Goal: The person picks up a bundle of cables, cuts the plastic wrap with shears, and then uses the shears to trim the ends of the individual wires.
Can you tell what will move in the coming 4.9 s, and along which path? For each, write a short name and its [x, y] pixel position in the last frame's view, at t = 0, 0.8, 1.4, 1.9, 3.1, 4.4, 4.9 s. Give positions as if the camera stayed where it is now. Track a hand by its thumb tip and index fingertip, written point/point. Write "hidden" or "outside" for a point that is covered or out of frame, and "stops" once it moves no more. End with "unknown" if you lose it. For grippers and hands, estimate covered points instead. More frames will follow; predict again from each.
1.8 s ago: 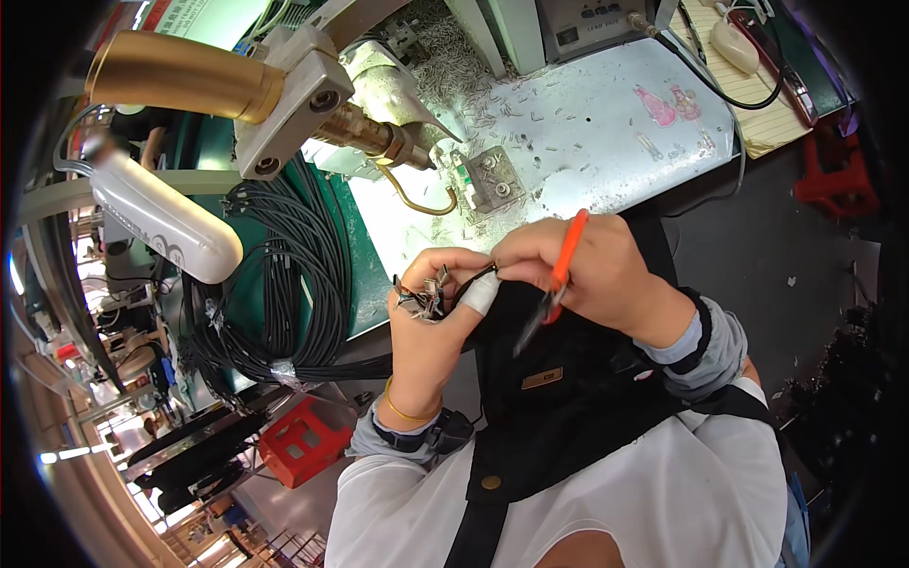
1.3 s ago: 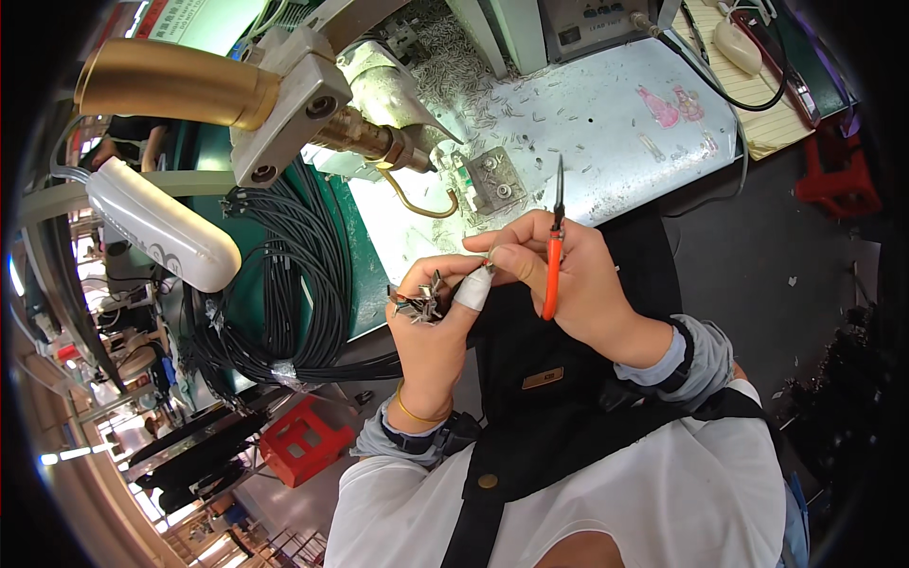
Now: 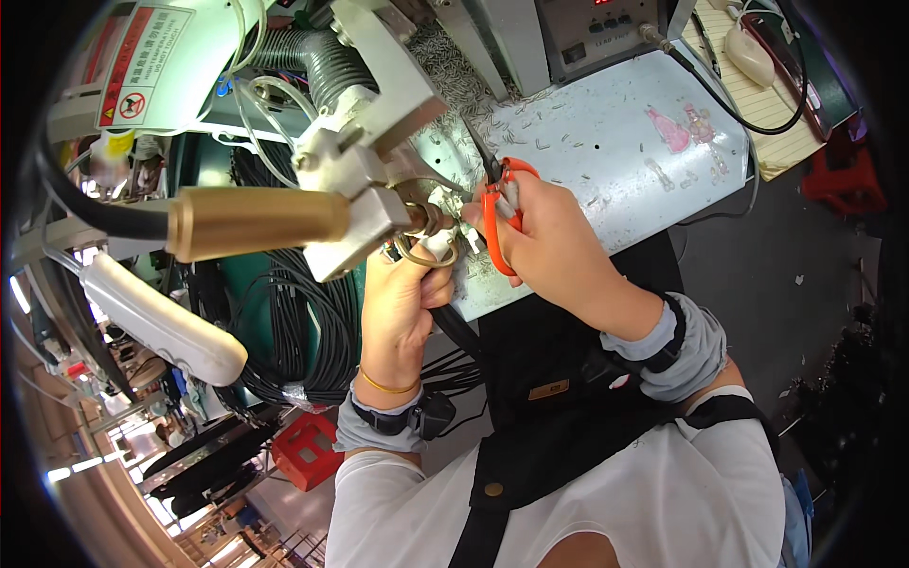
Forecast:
orange-handled shears: [497, 196] [521, 311] [545, 292] [531, 320] [497, 197] [560, 330] [542, 283]
bundle of black cables: [452, 324] [450, 330] [432, 353] [411, 342] [447, 319] [434, 356] [434, 337]
left hand: [435, 230]/[438, 227] [490, 310]/[493, 286] [484, 320]/[469, 303] [468, 316]/[453, 299] [439, 243]/[438, 222] [488, 323]/[472, 310] [488, 315]/[476, 298]
right hand: [473, 213]/[483, 214] [508, 290]/[518, 278] [500, 303]/[503, 292] [503, 335]/[529, 321] [474, 211]/[486, 211] [505, 318]/[518, 305] [499, 289]/[507, 298]

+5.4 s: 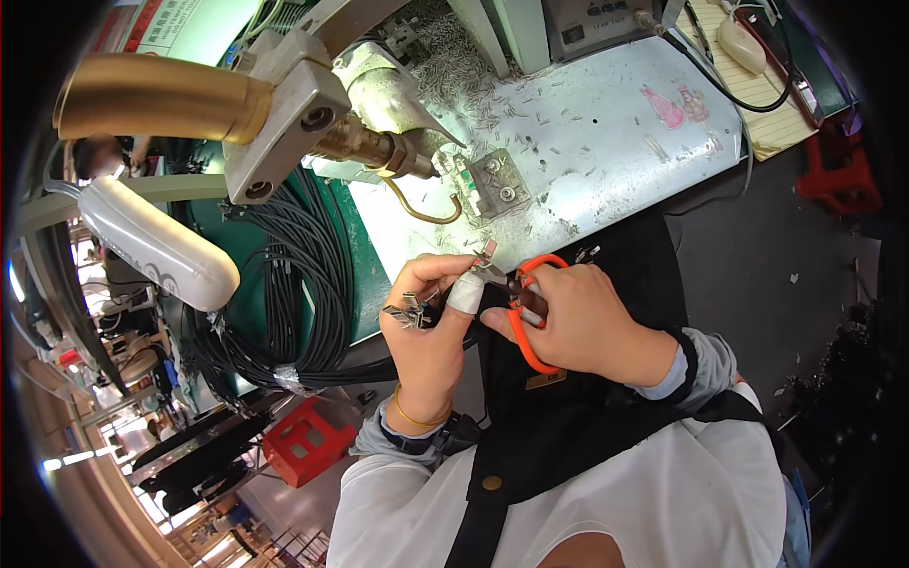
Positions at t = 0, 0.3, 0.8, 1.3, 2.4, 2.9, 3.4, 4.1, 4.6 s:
orange-handled shears: [521, 295] [535, 285] [498, 163] [495, 165] [558, 313] [553, 291] [529, 299] [508, 170] [498, 169]
bundle of black cables: [419, 311] [408, 261] [448, 291] [447, 293] [443, 304] [470, 335] [415, 320] [451, 291] [446, 289]
left hand: [475, 282]/[463, 264] [459, 247]/[455, 233] [436, 200]/[434, 194] [440, 200]/[438, 194] [496, 291]/[488, 263] [490, 296]/[482, 275] [475, 291]/[460, 277] [441, 200]/[439, 191] [437, 199]/[436, 196]
right hand: [497, 318]/[537, 302] [501, 296]/[528, 301] [474, 179]/[489, 185] [475, 180]/[488, 182] [522, 269]/[512, 258] [510, 270]/[516, 265] [502, 318]/[535, 299] [483, 181]/[494, 194] [469, 183]/[483, 187]

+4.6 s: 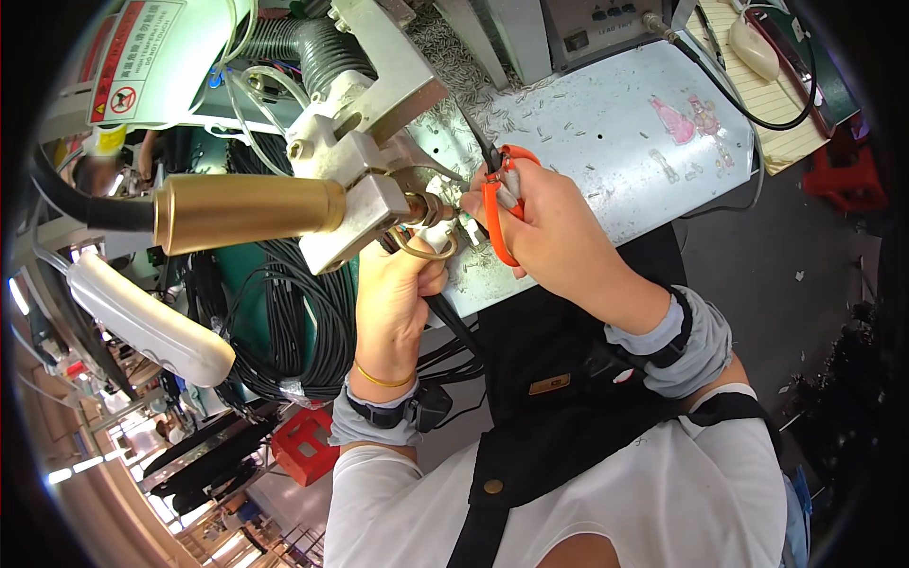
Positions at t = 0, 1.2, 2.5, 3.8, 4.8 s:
orange-handled shears: [498, 187] [697, 201] [550, 337] [551, 240] [528, 204]
bundle of black cables: [446, 314] [439, 332] [451, 360] [455, 315] [447, 323]
left hand: [435, 223]/[434, 217] [496, 320]/[511, 297] [493, 335]/[485, 317] [441, 232]/[441, 220] [442, 252]/[448, 237]
right hand: [468, 204]/[483, 205] [645, 192]/[666, 162] [512, 323]/[511, 312] [507, 248]/[526, 258] [487, 221]/[496, 231]

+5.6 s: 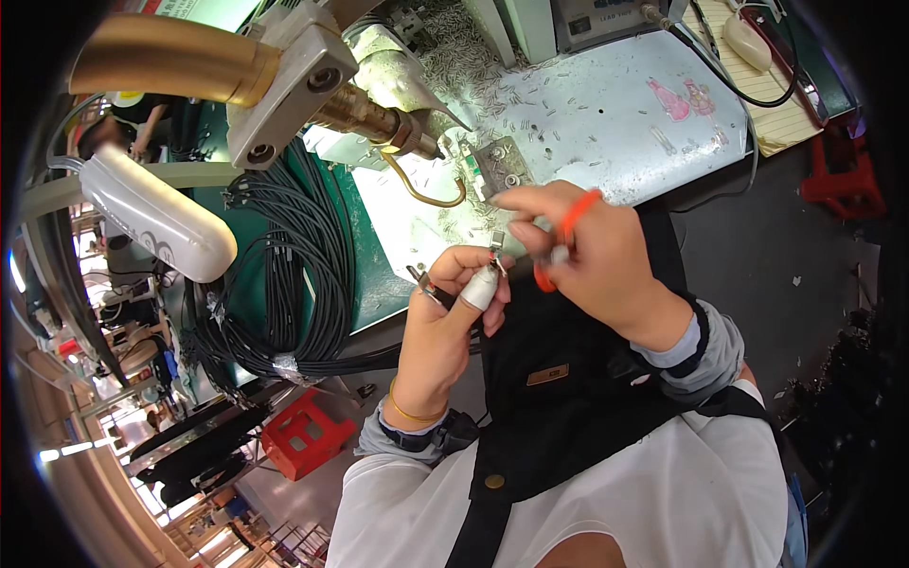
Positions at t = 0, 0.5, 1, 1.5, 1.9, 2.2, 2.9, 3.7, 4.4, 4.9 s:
orange-handled shears: [557, 247] [568, 285] [560, 264] [526, 289] [521, 156] [504, 157] [569, 192] [561, 246] [539, 287] [551, 242]
bundle of black cables: [440, 297] [426, 313] [420, 313] [415, 305] [456, 279] [454, 277] [452, 286] [447, 310] [426, 308] [456, 292]
left hand: [493, 279]/[502, 264] [491, 284]/[480, 261] [482, 283]/[467, 262] [469, 260]/[460, 247] [446, 188]/[443, 179] [441, 188]/[440, 181] [453, 225]/[457, 213] [494, 282]/[483, 269] [481, 281]/[467, 260] [449, 211]/[447, 201]
right hand: [527, 252]/[512, 222] [522, 268]/[517, 254] [509, 276]/[526, 267] [499, 308]/[544, 302] [491, 169]/[505, 184] [477, 167]/[491, 173] [518, 195]/[530, 191] [510, 260]/[514, 261] [511, 306]/[542, 281] [510, 244]/[532, 258]

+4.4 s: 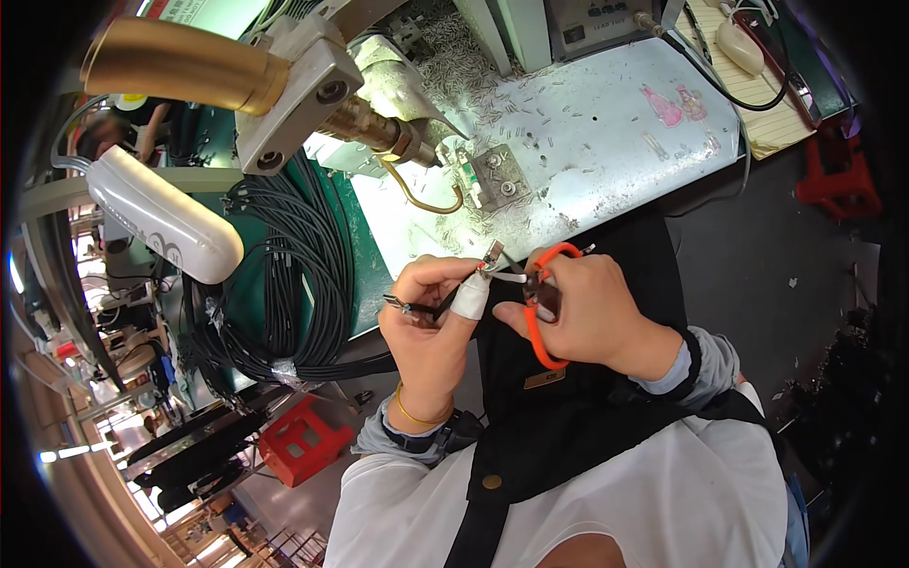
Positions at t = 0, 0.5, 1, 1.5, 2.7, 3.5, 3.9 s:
orange-handled shears: [537, 291] [548, 247] [496, 157] [506, 165] [560, 316] [548, 291] [516, 294]
bundle of black cables: [426, 311] [455, 295] [446, 283] [447, 286] [371, 368] [366, 367] [365, 365]
left hand: [480, 284]/[466, 264] [448, 216]/[447, 206] [439, 195]/[437, 189] [446, 203]/[448, 193] [493, 293]/[490, 257] [474, 285]/[463, 264] [475, 278]/[460, 257]
right hand: [509, 310]/[540, 285] [508, 249]/[529, 263] [481, 173]/[485, 179] [488, 180]/[491, 184] [526, 274]/[510, 256] [515, 295]/[540, 279] [491, 311]/[535, 306]

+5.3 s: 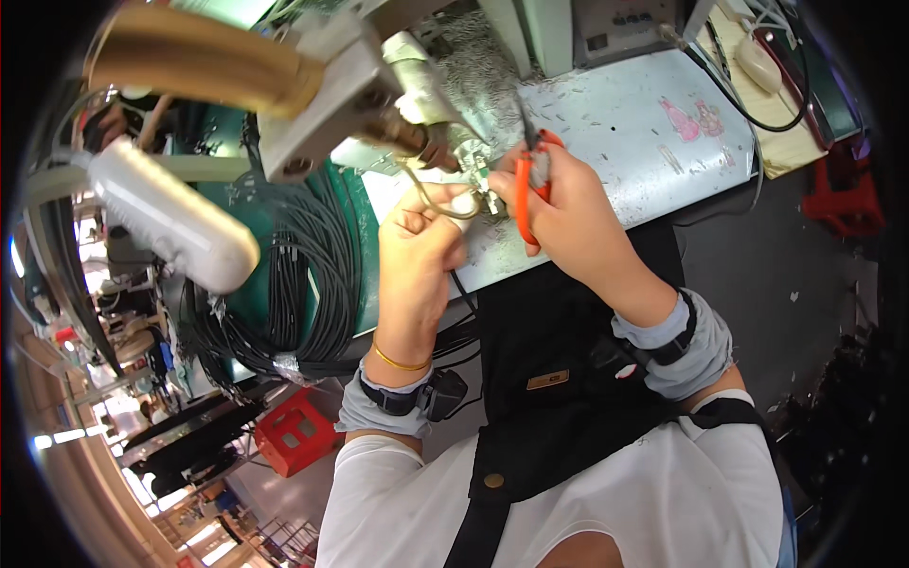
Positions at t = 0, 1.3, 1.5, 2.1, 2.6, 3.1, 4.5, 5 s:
orange-handled shears: [531, 170] [501, 328] [426, 355] [339, 327] [349, 398] [451, 377] [494, 360] [514, 341]
bundle of black cables: [452, 337] [314, 282] [255, 344] [220, 389] [257, 422] [383, 387] [396, 361] [412, 356]
left hand: [461, 206]/[457, 194] [327, 286]/[307, 268] [258, 334]/[267, 312] [131, 410]/[124, 391] [231, 426]/[227, 395] [402, 413]/[381, 375] [428, 375]/[422, 339] [448, 365]/[434, 352]
right hand: [498, 184]/[512, 189] [473, 318]/[480, 322] [400, 355]/[391, 345] [350, 330]/[317, 311] [341, 428]/[339, 406] [432, 392]/[432, 374] [461, 370]/[460, 364] [484, 342]/[477, 332]

